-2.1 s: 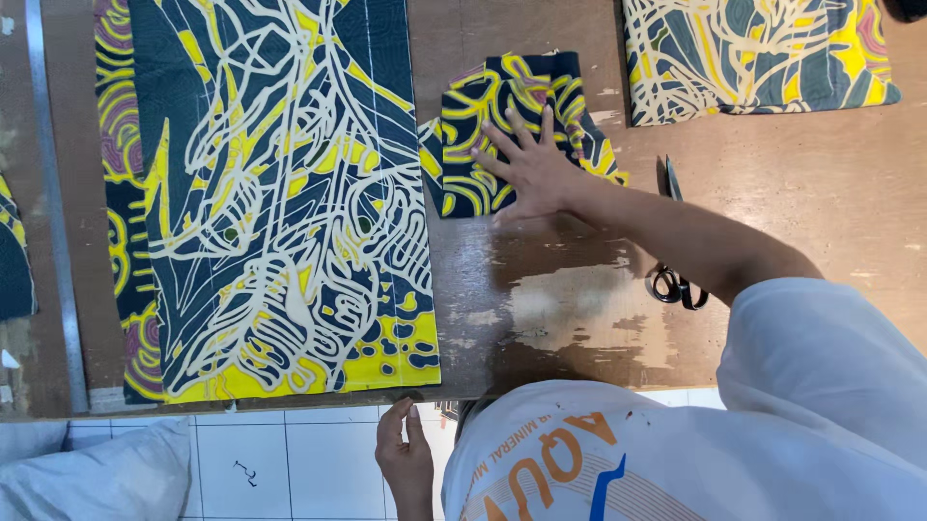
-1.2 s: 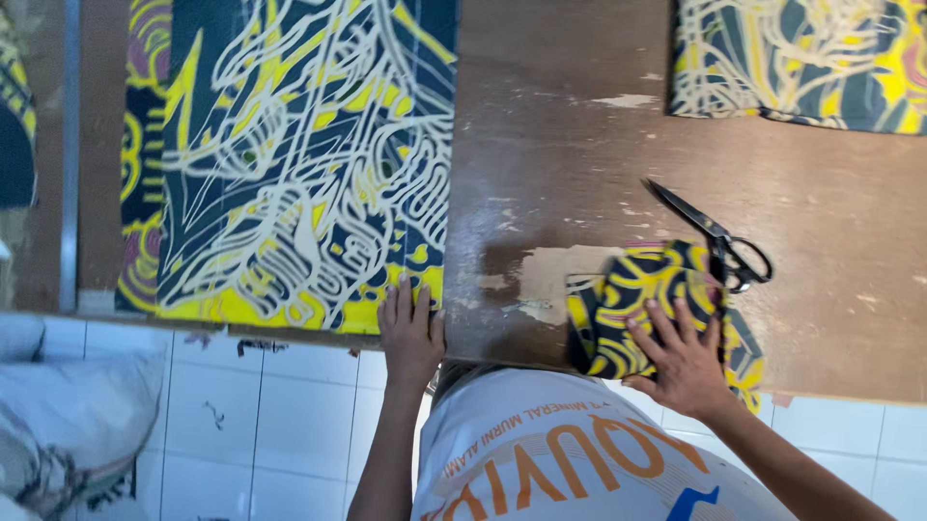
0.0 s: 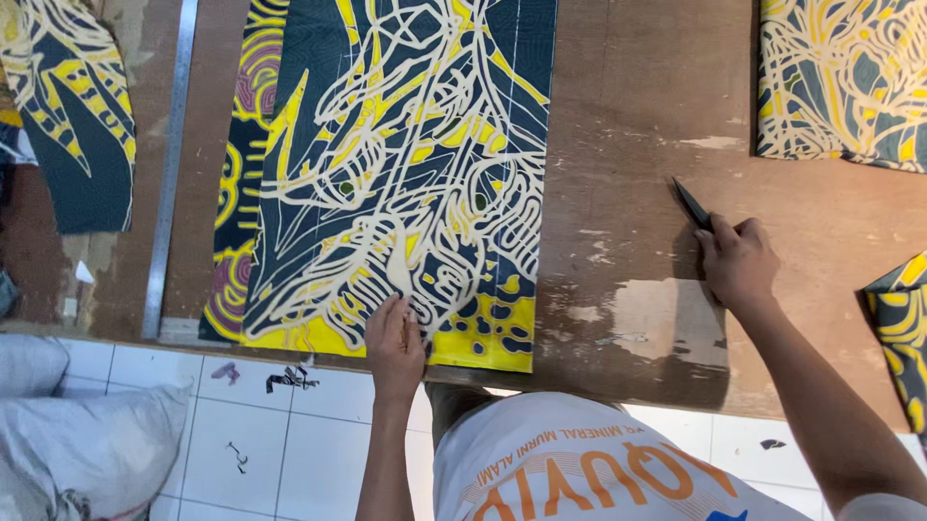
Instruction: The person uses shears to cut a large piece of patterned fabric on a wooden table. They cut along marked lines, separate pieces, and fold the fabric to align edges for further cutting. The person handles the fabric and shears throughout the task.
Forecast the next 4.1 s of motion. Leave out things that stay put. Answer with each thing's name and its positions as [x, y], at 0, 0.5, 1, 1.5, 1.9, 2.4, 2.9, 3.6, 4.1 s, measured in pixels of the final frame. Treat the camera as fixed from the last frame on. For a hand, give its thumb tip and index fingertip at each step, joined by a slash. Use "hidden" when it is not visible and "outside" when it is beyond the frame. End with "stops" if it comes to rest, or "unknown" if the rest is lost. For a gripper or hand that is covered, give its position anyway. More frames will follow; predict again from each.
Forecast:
black tailor's shears: [704, 220] [576, 250] [492, 309] [345, 417] [303, 425] [293, 392] [298, 371] [297, 343] [293, 314]
large teal, yellow and cream fabric panel: [420, 145] [420, 145] [420, 145] [424, 196] [416, 209] [420, 207] [426, 204] [431, 199] [438, 198]
left hand: [412, 315]/[406, 298] [322, 339]/[319, 313] [301, 340]/[309, 327] [298, 345]/[304, 337] [299, 339]/[301, 333] [306, 340]/[312, 327] [305, 336]/[317, 323] stops
right hand: [693, 224]/[707, 208] [627, 292]/[640, 264] [560, 303]/[563, 310] [357, 457]/[365, 461] [306, 457]/[321, 471] [299, 420]/[315, 435] [305, 403]/[321, 423] [309, 373]/[319, 397] [310, 345]/[319, 371]

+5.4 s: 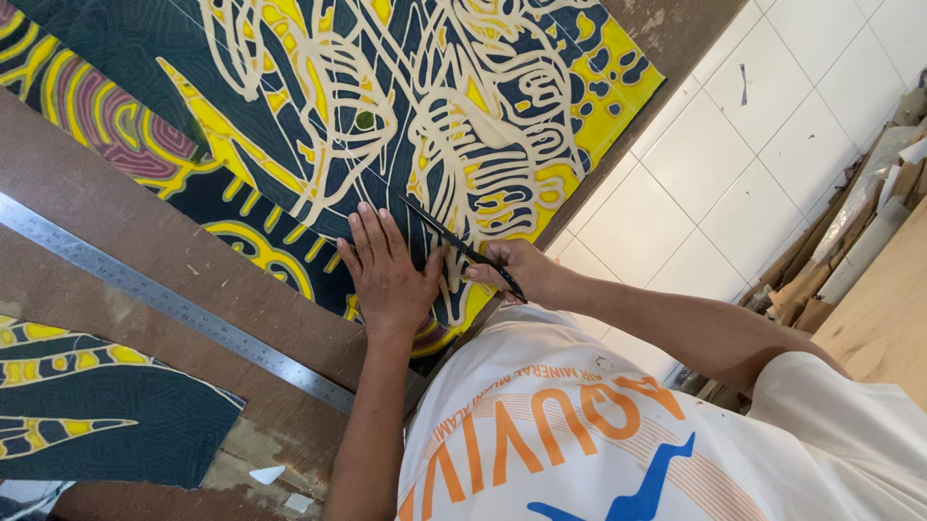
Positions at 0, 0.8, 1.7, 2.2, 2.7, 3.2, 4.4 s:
black tailor's shears: [466, 249] [418, 206] [367, 169] [332, 148] [300, 124] [265, 101] [240, 83]
left hand: [438, 251]/[380, 213] [435, 244]/[377, 208] [434, 245]/[373, 208] [433, 248]/[373, 213] [431, 252]/[371, 215] [432, 255]/[372, 219] outside
right hand: [467, 271]/[489, 282] [424, 228]/[443, 243] [372, 190]/[396, 207] [332, 165]/[363, 190] [299, 139]/[335, 168] [269, 115]/[303, 144] [236, 99]/[269, 123]

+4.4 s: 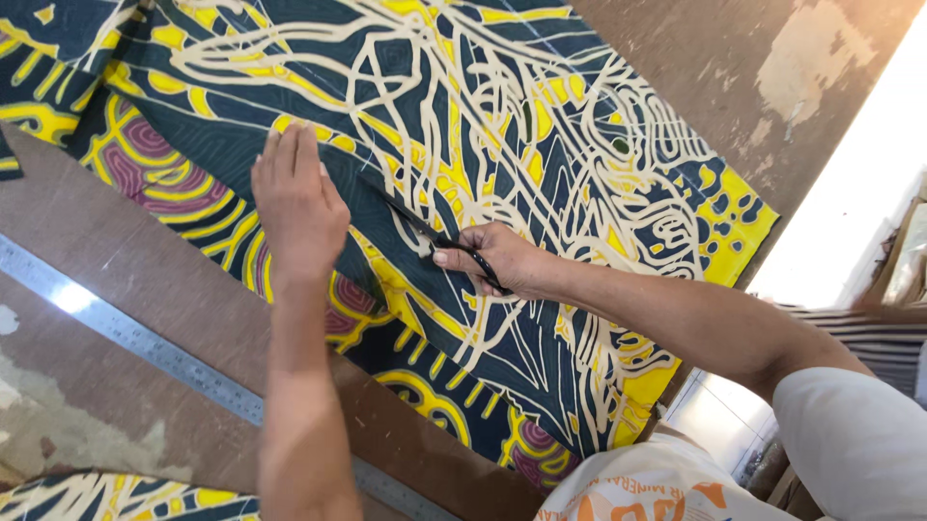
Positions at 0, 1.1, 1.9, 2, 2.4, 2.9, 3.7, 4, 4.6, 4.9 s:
black tailor's shears: [437, 239] [382, 276] [336, 264] [335, 263] [327, 263] [319, 261] [328, 244] [331, 247] [353, 236] [365, 233]
long teal, yellow and purple fabric offcut: [369, 297] [369, 297] [369, 297] [369, 297] [331, 233] [319, 230] [312, 224] [307, 224] [309, 221] [335, 252]
left hand: [324, 166]/[307, 123] [346, 164]/[329, 121] [348, 164]/[320, 121] [349, 165]/[321, 123] [315, 178]/[301, 139] [288, 184]/[283, 149] [292, 189]/[283, 151] [292, 190]/[279, 148] [286, 188]/[273, 137] [339, 149]/[329, 104]
right hand: [437, 255]/[455, 270] [366, 285]/[388, 314] [329, 272]/[329, 305] [332, 269]/[327, 304] [322, 269]/[319, 299] [316, 263]/[309, 293] [322, 246]/[317, 278] [328, 250]/[321, 282] [347, 243]/[348, 278] [363, 237]/[364, 272]

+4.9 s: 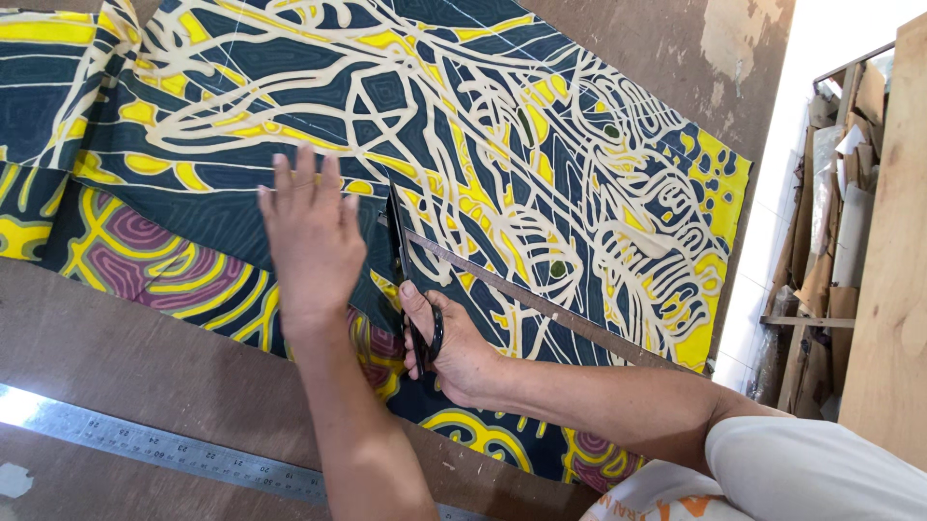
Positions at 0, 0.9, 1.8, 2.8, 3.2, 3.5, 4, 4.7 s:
black tailor's shears: [406, 279] [428, 256] [434, 221] [431, 174] [416, 159] [407, 153] [372, 136] [316, 101]
left hand: [352, 201]/[331, 160] [364, 222]/[320, 179] [356, 223]/[311, 181] [353, 217]/[316, 170] [351, 212]/[321, 171] [351, 211]/[320, 167] [350, 210]/[313, 164] [352, 203]/[309, 157]
right hand: [409, 284]/[410, 319] [437, 274]/[443, 300] [446, 235]/[460, 264] [435, 186]/[461, 204] [422, 174]/[449, 189] [411, 166]/[439, 184] [380, 150]/[408, 170] [315, 115]/[354, 138]

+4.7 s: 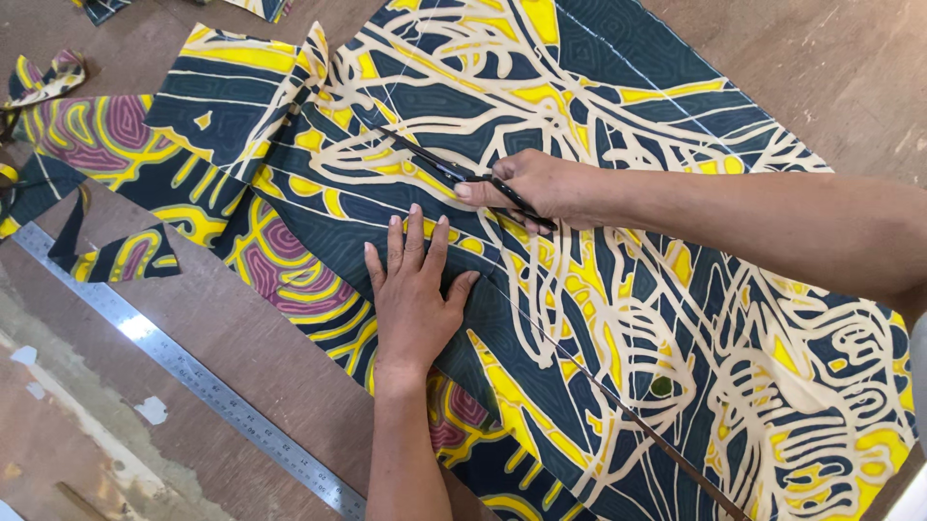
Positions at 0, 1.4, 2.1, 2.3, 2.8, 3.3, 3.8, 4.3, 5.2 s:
black tailor's shears: [466, 177] [442, 164] [428, 155] [413, 151] [383, 144] [352, 123] [786, 232] [848, 265] outside
large teal, yellow and cream fabric panel: [616, 224] [616, 224] [616, 224] [616, 224] [616, 224] [616, 224] [618, 232] [555, 212] [750, 76]
long teal, yellow and purple fabric offcut: [461, 373] [439, 350] [439, 347] [440, 346] [442, 341] [442, 338] [388, 388] [459, 464] [549, 501]
left hand: [474, 274]/[446, 220] [297, 142]/[236, 117] [270, 135]/[213, 133] [274, 136]/[214, 140] [277, 137]/[222, 148] [279, 134]/[221, 147] [188, 251]/[113, 236] outside/[658, 471] [570, 276]/[540, 271]
right hand: [461, 194]/[494, 214] [441, 185]/[478, 199] [419, 171]/[465, 183] [404, 165]/[452, 185] [355, 146]/[401, 184] [313, 117]/[328, 154] [782, 266]/[804, 241] [859, 329]/[888, 307] outside

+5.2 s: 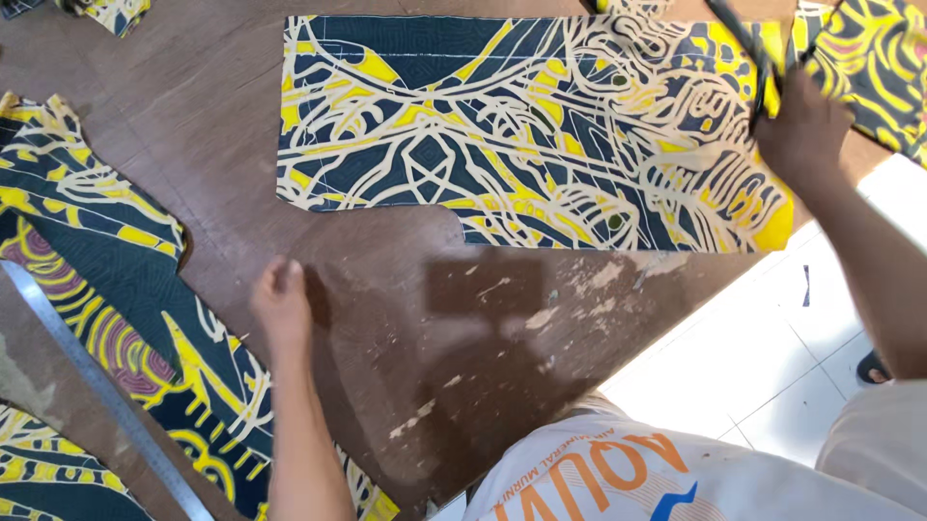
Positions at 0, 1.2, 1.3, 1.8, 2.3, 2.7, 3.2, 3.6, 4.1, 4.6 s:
black tailor's shears: [756, 58] [654, 255] [624, 358] [513, 461] [504, 459] [477, 440] [452, 426] [441, 420] [423, 406] [412, 393]
large teal, yellow and cream fabric panel: [536, 133] [502, 275] [502, 289] [468, 340] [465, 338] [462, 331] [469, 323] [472, 319] [480, 305] [486, 301]
left hand: [296, 258]/[284, 252] [410, 421]/[404, 421] [416, 426]/[410, 423] [419, 430]/[411, 419] [420, 430]/[410, 426] [421, 431]/[411, 426] [422, 435]/[412, 428] [422, 436]/[411, 428] [427, 432]/[417, 427] [429, 435]/[420, 422]
right hand: [759, 98]/[783, 81] [641, 276]/[647, 262] [612, 377]/[612, 358] [519, 499]/[544, 492] [506, 492]/[532, 493] [485, 476]/[511, 473] [463, 465]/[490, 465] [445, 449]/[468, 450] [430, 429]/[450, 435] [413, 415]/[438, 423]

